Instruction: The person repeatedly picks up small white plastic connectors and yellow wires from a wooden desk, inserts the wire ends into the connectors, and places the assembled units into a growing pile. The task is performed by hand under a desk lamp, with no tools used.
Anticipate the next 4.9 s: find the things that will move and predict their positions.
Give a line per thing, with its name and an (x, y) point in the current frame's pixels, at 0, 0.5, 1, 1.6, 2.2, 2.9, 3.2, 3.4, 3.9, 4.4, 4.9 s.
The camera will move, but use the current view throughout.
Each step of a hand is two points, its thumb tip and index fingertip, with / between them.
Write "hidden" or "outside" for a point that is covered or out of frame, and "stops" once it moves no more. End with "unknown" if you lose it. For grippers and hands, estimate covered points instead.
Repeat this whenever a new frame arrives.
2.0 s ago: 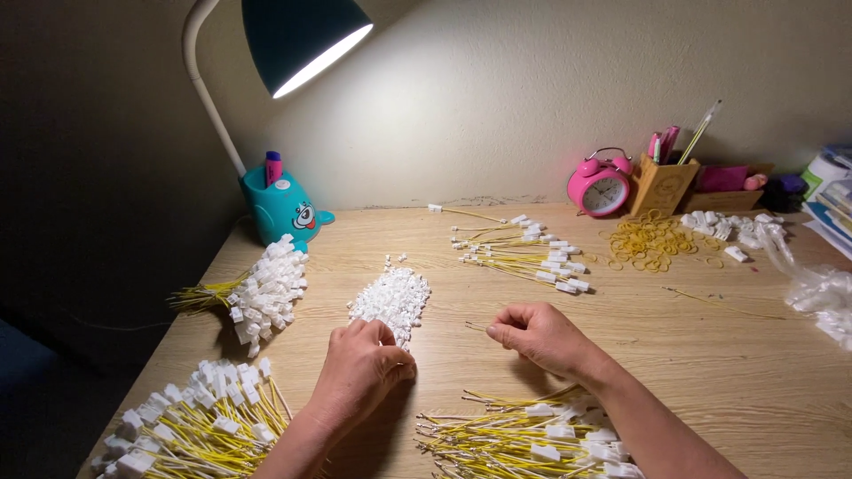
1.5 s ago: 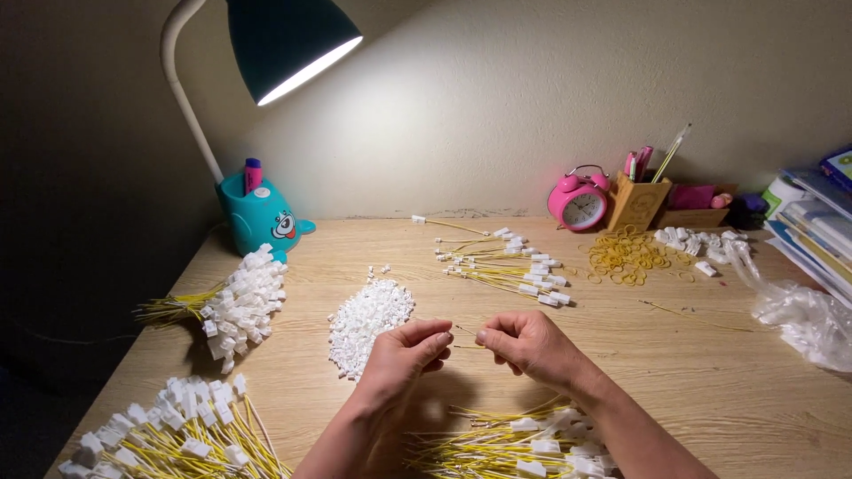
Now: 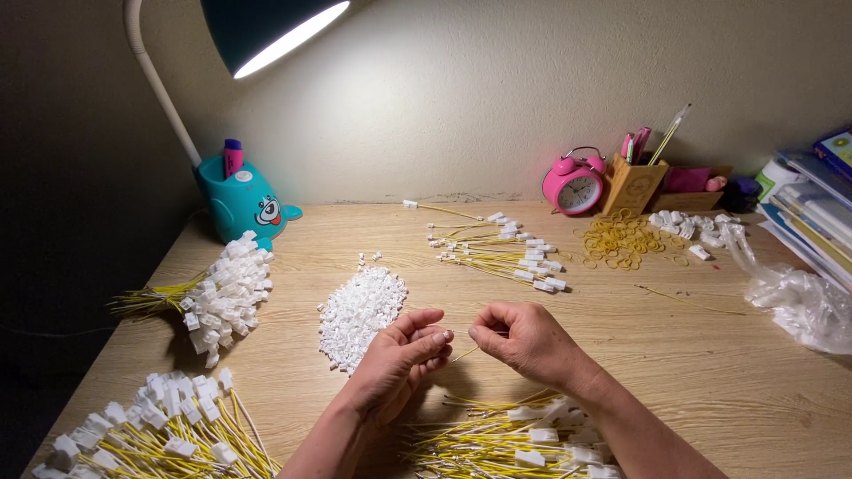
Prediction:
left hand: (443, 337)/(440, 316) (443, 338)/(440, 315) (446, 340)/(442, 320) (442, 333)/(437, 313) (440, 333)/(434, 313) (443, 336)/(438, 317) (443, 339)/(439, 318) (444, 340)/(439, 318) (445, 341)/(440, 322) (452, 339)/(449, 323) (516, 430)/(513, 415)
right hand: (473, 332)/(478, 344) (475, 336)/(479, 345) (472, 338)/(475, 347) (463, 340)/(457, 339) (466, 343)/(469, 344) (470, 331)/(478, 346) (469, 332)/(478, 345) (470, 334)/(479, 346) (461, 340)/(470, 348) (484, 334)/(485, 322) (575, 386)/(562, 379)

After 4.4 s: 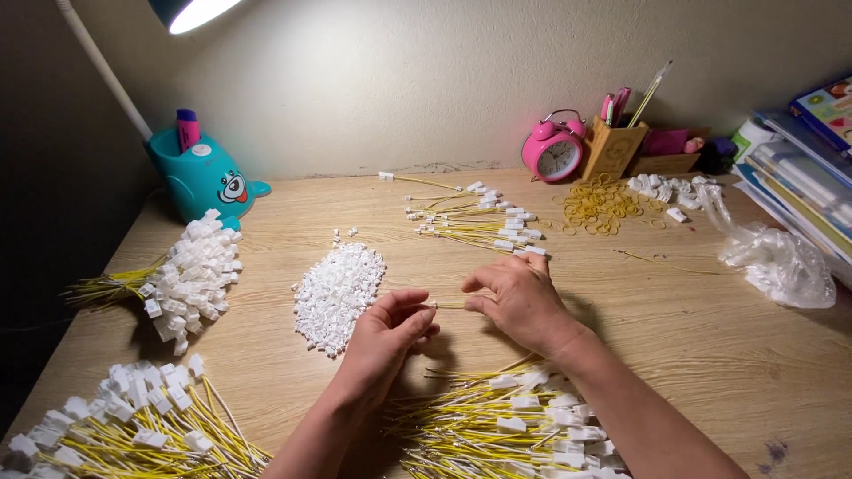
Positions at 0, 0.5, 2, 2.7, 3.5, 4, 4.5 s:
yellow wire pair with white plug: (490, 307) (489, 307) (480, 250) stops
small white connector: (434, 306) (435, 305) (436, 238) stops
yellow wire pair with white plug: hidden hidden (468, 285) (465, 309) (487, 316) (501, 313) (505, 312)
small white connector: hidden hidden hidden hidden hidden (354, 349) (410, 326)
left hand: (431, 313)/(428, 297) (498, 399)/(494, 384) (411, 297)/(402, 286) (407, 294)/(414, 305) (427, 307)/(433, 304) (349, 354)/(342, 344) (365, 354)/(352, 352)
right hand: (464, 306)/(465, 294) (555, 353)/(542, 347) (495, 294)/(486, 289) (516, 309)/(499, 286) (432, 308)/(432, 319) (451, 306)/(448, 302) (453, 305)/(451, 303)

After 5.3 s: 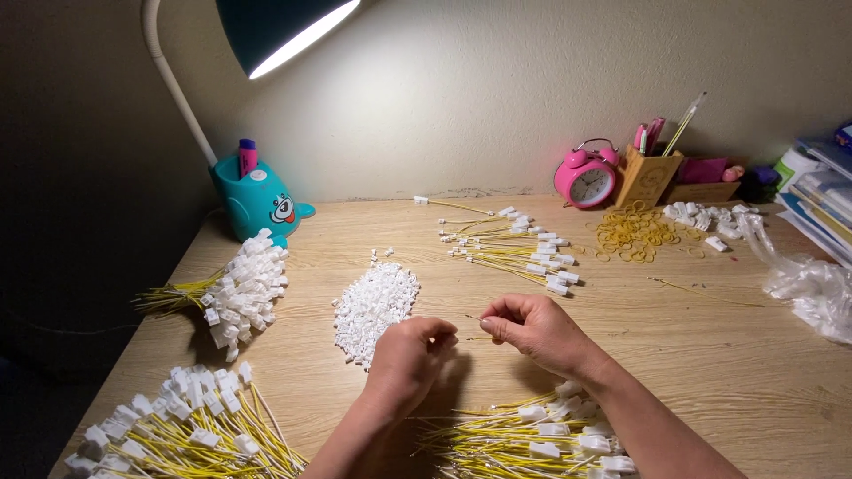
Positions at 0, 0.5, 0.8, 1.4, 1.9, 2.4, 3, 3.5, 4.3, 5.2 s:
yellow wire pair with white plug: (538, 334) (536, 340) (536, 339) (535, 340) (535, 343) (537, 344) (531, 343) (525, 332) (526, 329) (512, 317)
small white connector: (450, 338) (456, 326) (458, 327) (461, 329) (463, 332) (468, 337) (459, 332) (459, 331) (466, 340) (461, 331)
left hand: (453, 343)/(456, 334) (454, 327)/(457, 318) (454, 329)/(452, 313) (456, 330)/(452, 311) (458, 331)/(455, 315) (464, 338)/(462, 318) (455, 334)/(451, 311) stops
right hand: (483, 324)/(481, 329) (480, 327)/(479, 337) (481, 326)/(481, 339) (482, 328)/(482, 338) (479, 333)/(481, 341) (485, 335)/(486, 344) (476, 333)/(473, 341) (476, 333)/(482, 345) (475, 335)/(489, 349) (482, 326)/(480, 332)

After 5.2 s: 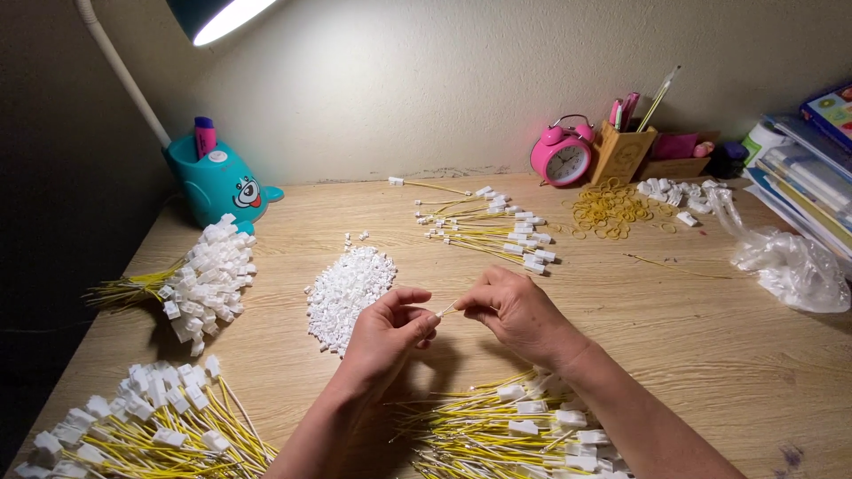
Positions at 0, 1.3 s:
yellow wire pair with white plug: (490, 299) (489, 333)
left hand: (439, 319)/(430, 298) (489, 410)/(492, 401)
right hand: (460, 310)/(458, 316) (524, 348)/(528, 346)

